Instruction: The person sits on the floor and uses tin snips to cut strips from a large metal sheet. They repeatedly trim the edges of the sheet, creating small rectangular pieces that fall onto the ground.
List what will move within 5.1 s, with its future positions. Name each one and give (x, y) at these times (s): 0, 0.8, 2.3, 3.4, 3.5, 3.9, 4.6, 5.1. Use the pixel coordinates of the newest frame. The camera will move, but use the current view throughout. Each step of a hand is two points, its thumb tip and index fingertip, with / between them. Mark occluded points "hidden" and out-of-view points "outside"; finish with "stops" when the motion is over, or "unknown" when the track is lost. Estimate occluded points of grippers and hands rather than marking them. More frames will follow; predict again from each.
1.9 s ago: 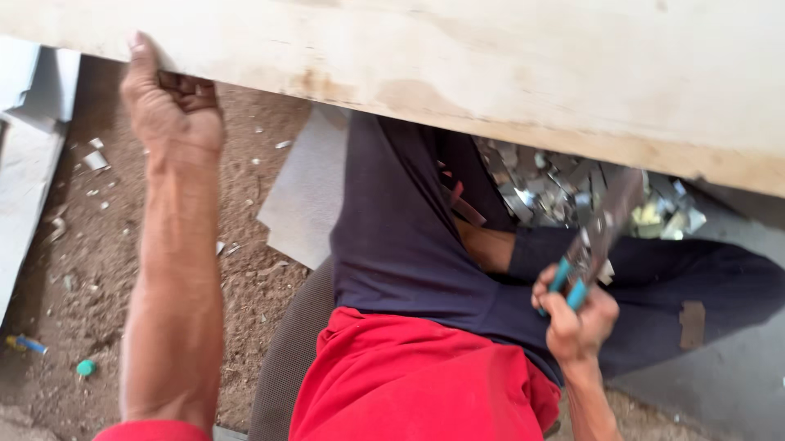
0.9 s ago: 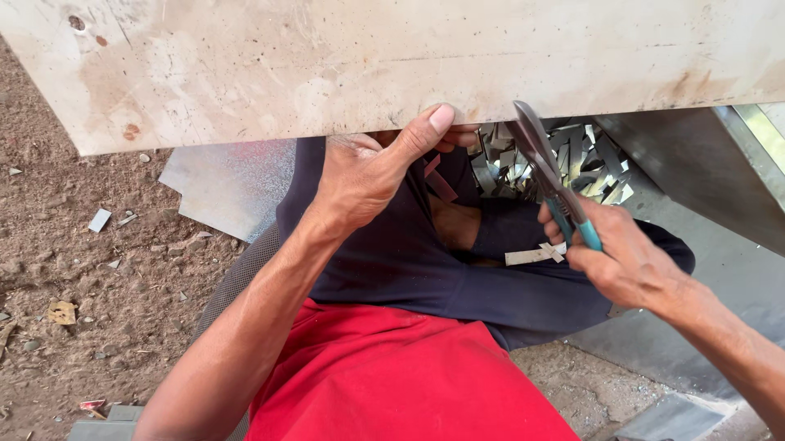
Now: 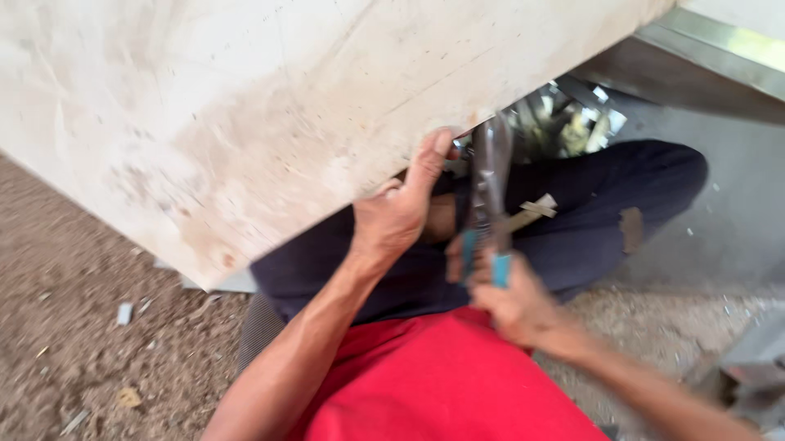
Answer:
tin snips with teal handles: (487, 208) (593, 246) (627, 373) (627, 373) (627, 373) (627, 373) (542, 348) (609, 283)
large off-white metal sheet: (282, 104) (286, 74) (464, 41) (451, 58) (450, 65) (440, 49) (505, 84) (551, 113)
small brown notched metal template: (632, 229) (632, 229) (615, 257) (632, 131) (648, 138) (613, 179) (562, 240) (562, 240)
left hand: (440, 145)/(442, 127) (491, 102)/(479, 110) (523, 186)/(509, 194) (553, 190)/(543, 208) (559, 195)/(550, 211) (544, 193)/(533, 212) (580, 202)/(569, 197) (620, 218)/(609, 211)
right hand: (477, 274)/(453, 242) (566, 283)/(576, 254) (623, 251)/(644, 243) (661, 162)/(668, 149) (663, 171)/(669, 162) (608, 246)/(595, 240) (525, 365)/(523, 342) (563, 355)/(537, 314)

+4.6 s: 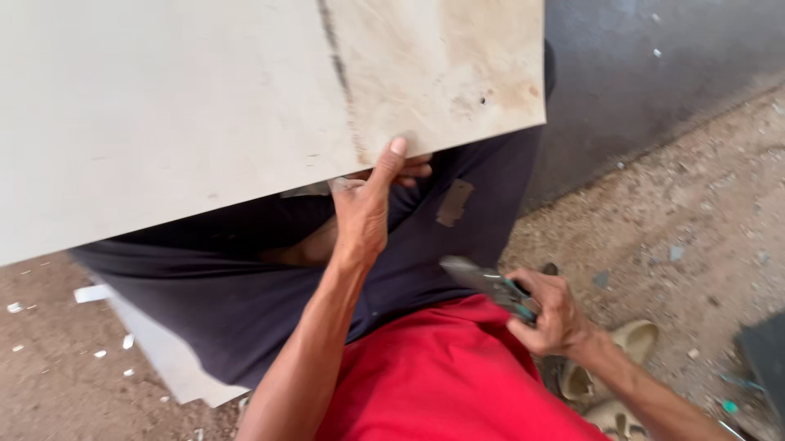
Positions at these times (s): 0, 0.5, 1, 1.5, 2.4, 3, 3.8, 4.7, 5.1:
tin snips with teal handles: (495, 288) (491, 199) (478, 206) (380, 245) (264, 246) (282, 210) (385, 234) (237, 211) (261, 175)
large off-white metal sheet: (251, 98) (292, 98) (300, 107) (174, 134) (133, 154) (164, 125) (156, 106) (66, 190) (101, 182)
left hand: (403, 144)/(408, 141) (442, 137)/(446, 130) (447, 134)/(448, 127) (112, 237)/(123, 235) (177, 257)/(194, 254) (228, 228)/(244, 227) (198, 241)/(212, 226) (94, 311)/(93, 286) (65, 281)/(98, 274)
right hand: (510, 306)/(501, 284) (499, 289)/(470, 259) (484, 290)/(467, 280) (453, 275)/(429, 256) (335, 263)/(322, 255) (349, 230)/(347, 221) (429, 253)/(426, 256) (303, 211)/(286, 204) (323, 163)/(331, 156)

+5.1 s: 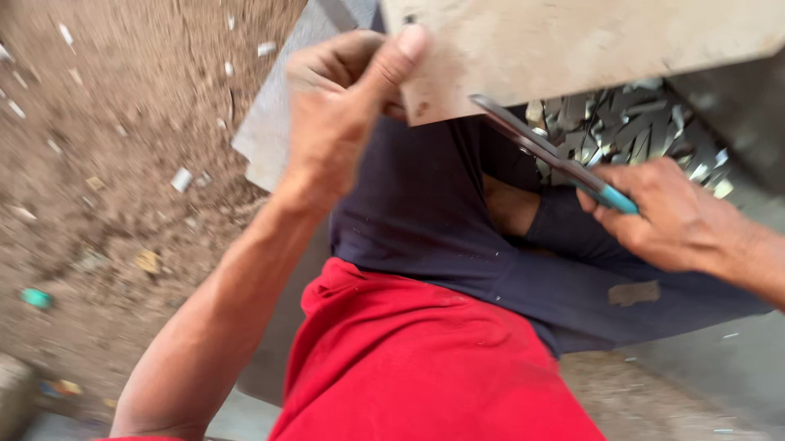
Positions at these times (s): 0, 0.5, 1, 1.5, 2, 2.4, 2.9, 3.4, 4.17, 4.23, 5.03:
tin snips with teal handles: (558, 159) (500, 261) (501, 247) (513, 253) (524, 231) (530, 216) (515, 293) (461, 280) stops
large off-white metal sheet: (570, 47) (664, 58) outside (755, 129) (662, 95) (683, 112) (711, 59) outside outside outside outside
left hand: (423, 56)/(424, 77) (651, 196)/(639, 180) (720, 242)/(705, 223) (656, 246)/(646, 231) (559, 181)/(558, 168) (567, 169)/(570, 145) (559, 148)/(551, 111) (630, 236)/(628, 227) (713, 262)/(726, 227) (716, 256)/(733, 218) outside
right hand: (615, 220)/(607, 212) (512, 325)/(505, 272) (529, 311)/(533, 271) (535, 304)/(532, 283) (567, 303)/(554, 282) (562, 279)/(552, 268) (569, 346)/(569, 336) (635, 423)/(628, 409) (531, 312)/(526, 302) (532, 302)/(524, 290) (505, 13)/outside

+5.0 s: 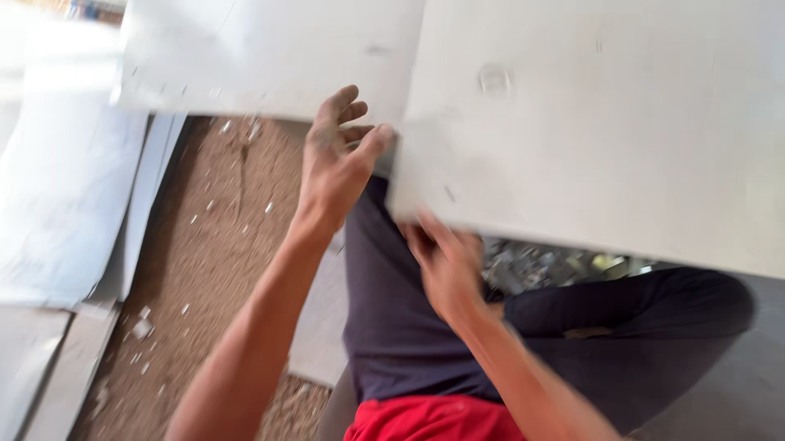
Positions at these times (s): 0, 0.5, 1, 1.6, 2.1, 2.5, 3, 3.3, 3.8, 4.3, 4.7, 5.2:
tin snips with teal handles: (550, 417) (550, 417) (550, 417) (550, 417) (550, 417) (550, 417) (550, 417) (550, 417) (550, 417) (613, 435) (630, 398) (597, 360)
large off-white metal sheet: (595, 129) (695, 156) (500, 150) (513, 179) (513, 179) (513, 179) (513, 179) (513, 179) (513, 179) (572, 236) (509, 236) (512, 252)
small brown notched metal template: (587, 331) (587, 331) hidden hidden outside outside outside outside (782, 429) (735, 409) (703, 396) (703, 396)
left hand: (390, 122)/(356, 83) (549, 61)/(541, 75) (452, 263)/(448, 281) (663, 392)/(683, 367) (672, 314)/(768, 335) (716, 366)/outside (689, 335)/(771, 352) (691, 349)/outside (747, 437)/(743, 419) (571, 299)/(560, 280) (495, 331)/(492, 310) (490, 327)/(486, 324)
right hand: (433, 225)/(428, 213) (662, 394)/(653, 386) outside (631, 420)/(640, 389) outside outside outside outside/(781, 429) (724, 429)/(740, 422) outside outside/(629, 434) (624, 421)/(601, 392)

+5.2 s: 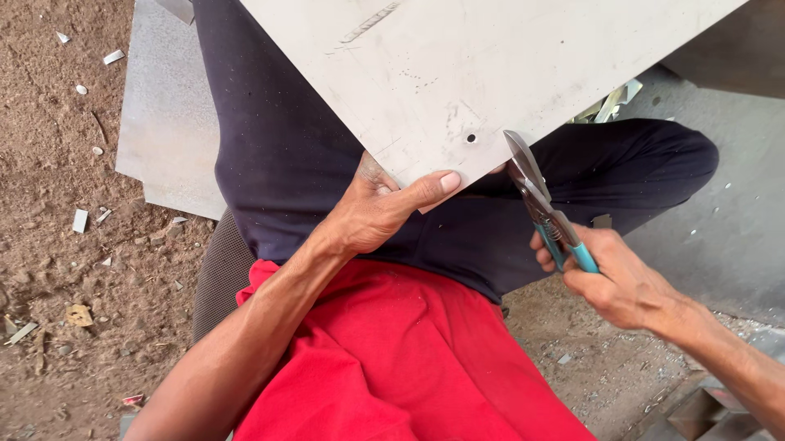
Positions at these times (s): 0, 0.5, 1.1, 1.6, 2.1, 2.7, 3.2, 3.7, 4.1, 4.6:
tin snips with teal handles: (547, 214) (597, 237) (540, 248) (538, 255) (556, 234) (599, 216) (532, 244) (565, 268) (561, 201) (561, 198)
large off-white metal sheet: (472, 74) (447, 42) (499, 61) (514, 72) (530, 71) (539, 59) outside outside outside outside
left hand: (456, 180)/(445, 174) (518, 150)/(510, 141) (647, 185)/(639, 182) (626, 194)/(614, 192) (620, 196)/(610, 191) (612, 203)/(598, 213) (735, 166)/(759, 160) (647, 155)/(627, 157) (710, 150)/(692, 139) (699, 151)/(693, 133)
right hand: (567, 277)/(542, 246) (594, 312)/(567, 275) (536, 309)/(526, 251) (528, 292)/(516, 265) (540, 266)/(525, 250) (584, 241)/(562, 228) (514, 299)/(502, 288) (548, 306)/(538, 294) (559, 252)/(557, 219) (551, 243)/(546, 221)

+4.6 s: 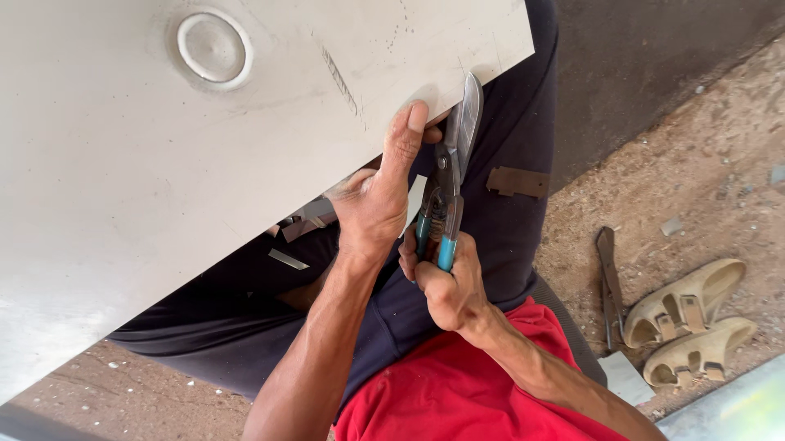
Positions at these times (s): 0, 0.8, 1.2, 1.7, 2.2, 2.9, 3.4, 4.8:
tin snips with teal handles: (448, 184) (489, 253) (445, 227) (422, 241) (447, 218) (454, 217) (474, 211) (411, 236)
large off-white metal sheet: (215, 135) (211, 224) (219, 233) (222, 239) (218, 238) (206, 176) (235, 151) (192, 222)
small rectangular metal offcut: hidden hidden hidden hidden (317, 271) (345, 269) (365, 268) hidden
left hand: (416, 127)/(412, 105) (306, 289)/(292, 266) (314, 285)/(287, 254) (317, 289)/(295, 259) (308, 305)/(295, 276) (402, 168)/(401, 148) (275, 194)/(288, 190) (358, 185)/(356, 163)
right hand: (426, 268)/(407, 254) (543, 315)/(500, 270) (502, 267)/(464, 232) (461, 274)/(451, 263) (508, 259)/(507, 248) (465, 306)/(436, 276) (480, 284)/(463, 275) (405, 335)/(380, 288)

